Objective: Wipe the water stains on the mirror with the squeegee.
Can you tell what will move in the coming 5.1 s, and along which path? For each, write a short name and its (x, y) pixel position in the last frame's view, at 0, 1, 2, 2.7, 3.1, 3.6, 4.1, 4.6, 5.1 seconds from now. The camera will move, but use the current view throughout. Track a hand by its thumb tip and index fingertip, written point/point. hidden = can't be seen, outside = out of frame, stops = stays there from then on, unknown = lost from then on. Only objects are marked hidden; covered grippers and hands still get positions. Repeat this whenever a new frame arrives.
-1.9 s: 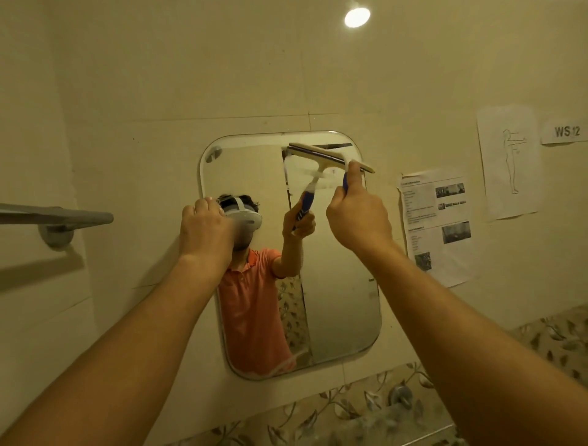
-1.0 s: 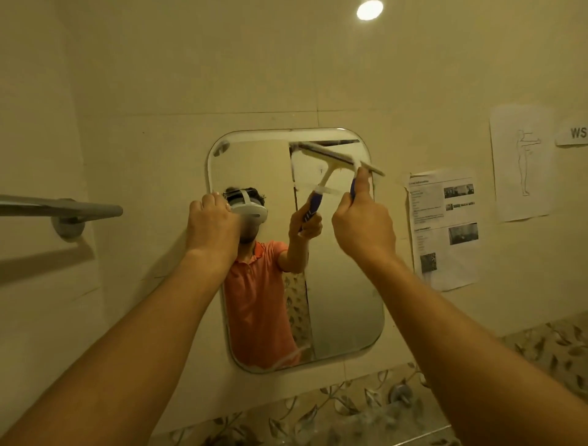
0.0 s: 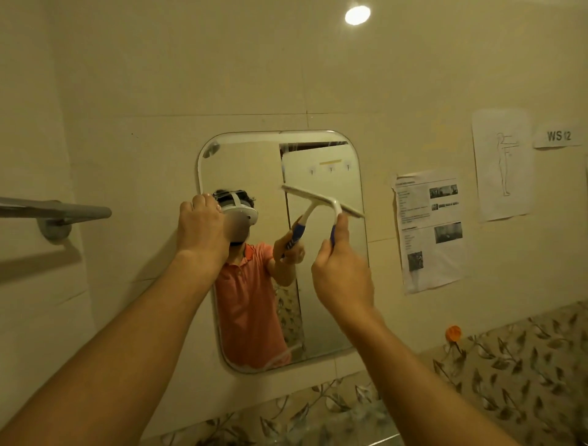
white squeegee with blue handle: (337, 211) (359, 170) (344, 137) (335, 193) (326, 153) (338, 177) (347, 217) (366, 162) (359, 237)
right hand: (326, 238)/(345, 208) (351, 196)/(369, 168) (340, 159)/(353, 130) (324, 224)/(344, 193) (317, 184)/(335, 150) (326, 204)/(346, 177) (330, 250)/(356, 222) (357, 181)/(376, 160) (341, 267)/(367, 241)

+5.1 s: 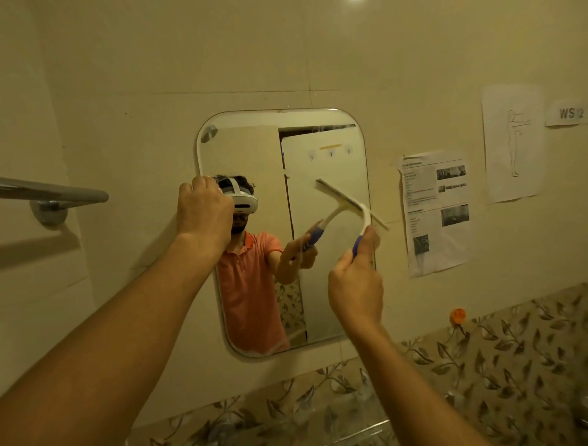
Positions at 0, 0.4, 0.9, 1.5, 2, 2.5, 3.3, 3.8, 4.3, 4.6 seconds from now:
white squeegee with blue handle: (367, 219) (367, 152) (327, 180) (335, 139) (313, 192) (347, 139) (325, 184) (348, 123) (333, 182) (328, 199)
right hand: (348, 250)/(374, 223) (354, 176)/(378, 150) (308, 212)/(337, 181) (320, 167)/(345, 138) (293, 232)/(321, 197) (333, 166)/(357, 135) (311, 210)/(331, 175) (347, 137)/(349, 116) (325, 204)/(341, 167) (319, 219)/(336, 186)

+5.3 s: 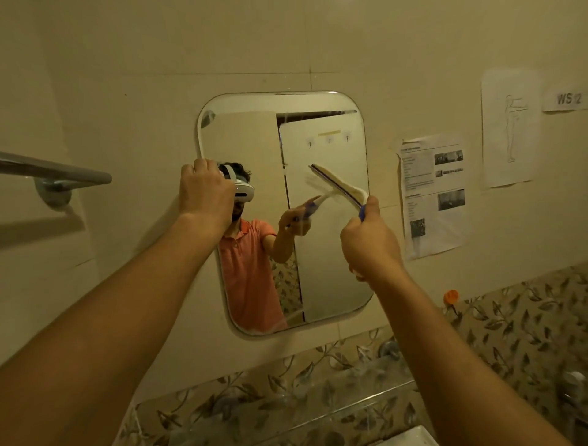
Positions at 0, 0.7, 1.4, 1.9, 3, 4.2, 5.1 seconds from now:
white squeegee with blue handle: (362, 201) (359, 124) (304, 110) (265, 112) (250, 125) (248, 126) (239, 146)
left hand: (226, 199)/(212, 178) (224, 198)/(211, 178) (224, 207)/(214, 179) (218, 211)/(215, 194) (221, 214)/(217, 196) (242, 255)/(232, 236) (245, 250)/(233, 233)
right hand: (357, 220)/(373, 192) (354, 146)/(370, 115) (304, 150)/(312, 97) (280, 162)/(270, 101) (264, 181)/(256, 117) (262, 183)/(259, 123) (262, 199)/(250, 144)

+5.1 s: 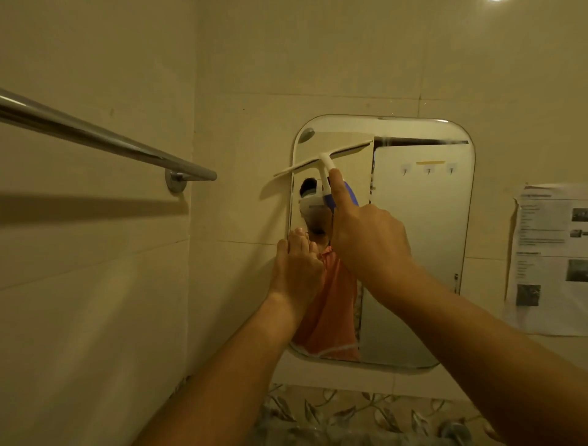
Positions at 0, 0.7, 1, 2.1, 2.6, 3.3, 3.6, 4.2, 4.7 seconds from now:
white squeegee with blue handle: (329, 165) (345, 199) (332, 131) (326, 152) (337, 240) (357, 144) (373, 194) (424, 168) (409, 205)
left hand: (311, 266)/(304, 246) (309, 276)/(307, 252) (304, 277)/(303, 262) (313, 306)/(305, 275) (310, 304)/(309, 276) (309, 304)/(303, 294) (313, 294)/(310, 283) (315, 293)/(312, 277) (312, 294)/(309, 276)
right hand: (340, 220)/(340, 165) (351, 248)/(362, 196) (345, 180)/(344, 125) (336, 199)/(338, 148) (356, 301)/(354, 247) (362, 198)/(367, 140) (379, 252)/(387, 195) (410, 211)/(440, 165) (386, 252)/(422, 210)

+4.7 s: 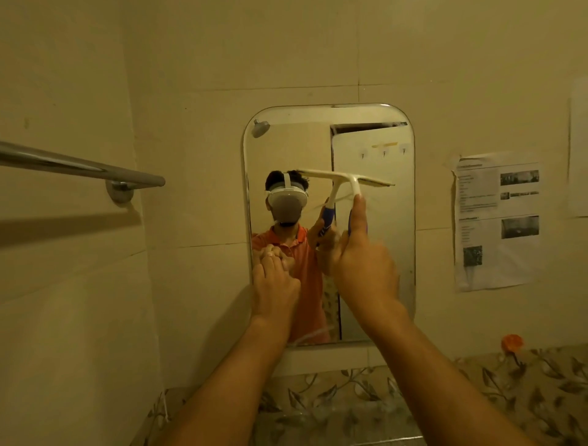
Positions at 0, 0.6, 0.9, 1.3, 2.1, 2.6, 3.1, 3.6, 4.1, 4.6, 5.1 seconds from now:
white squeegee with blue handle: (356, 188) (377, 192) (399, 123) (393, 186) (401, 105) (408, 164) (412, 247) (430, 233) (410, 283) (418, 209) (384, 259)
right hand: (341, 235)/(368, 191) (367, 234)/(389, 191) (396, 165)/(413, 119) (383, 235)/(408, 192) (400, 139)/(409, 93) (403, 199)/(419, 153) (403, 285)/(423, 246) (418, 266)/(442, 234) (390, 319)/(420, 288) (405, 235)/(432, 204) (368, 305)/(398, 266)

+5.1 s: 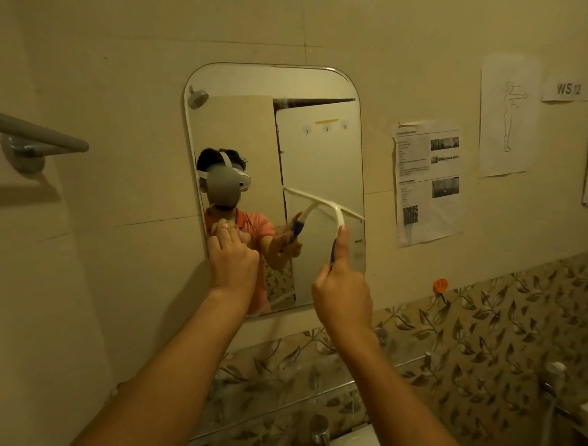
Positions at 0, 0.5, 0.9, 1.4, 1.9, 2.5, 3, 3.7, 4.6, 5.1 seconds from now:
white squeegee with blue handle: (340, 218) (367, 219) (381, 187) (366, 259) (321, 123) (309, 211) (311, 164) (282, 199) (238, 143) (232, 208)
left hand: (242, 250)/(231, 231) (245, 247)/(238, 240) (244, 244)/(237, 236) (246, 246)/(236, 237) (240, 248)/(234, 233) (240, 256)/(233, 239) (241, 253)/(233, 235) (244, 262)/(232, 237) (271, 309)/(253, 274) unknown
right hand: (328, 263)/(353, 223) (353, 261)/(380, 224) (370, 223)/(390, 190) (352, 300)/(377, 267) (312, 168)/(333, 118) (307, 267)/(324, 214) (308, 218)/(325, 162) (290, 260)/(297, 202) (245, 200)/(250, 142) (231, 272)/(243, 218)

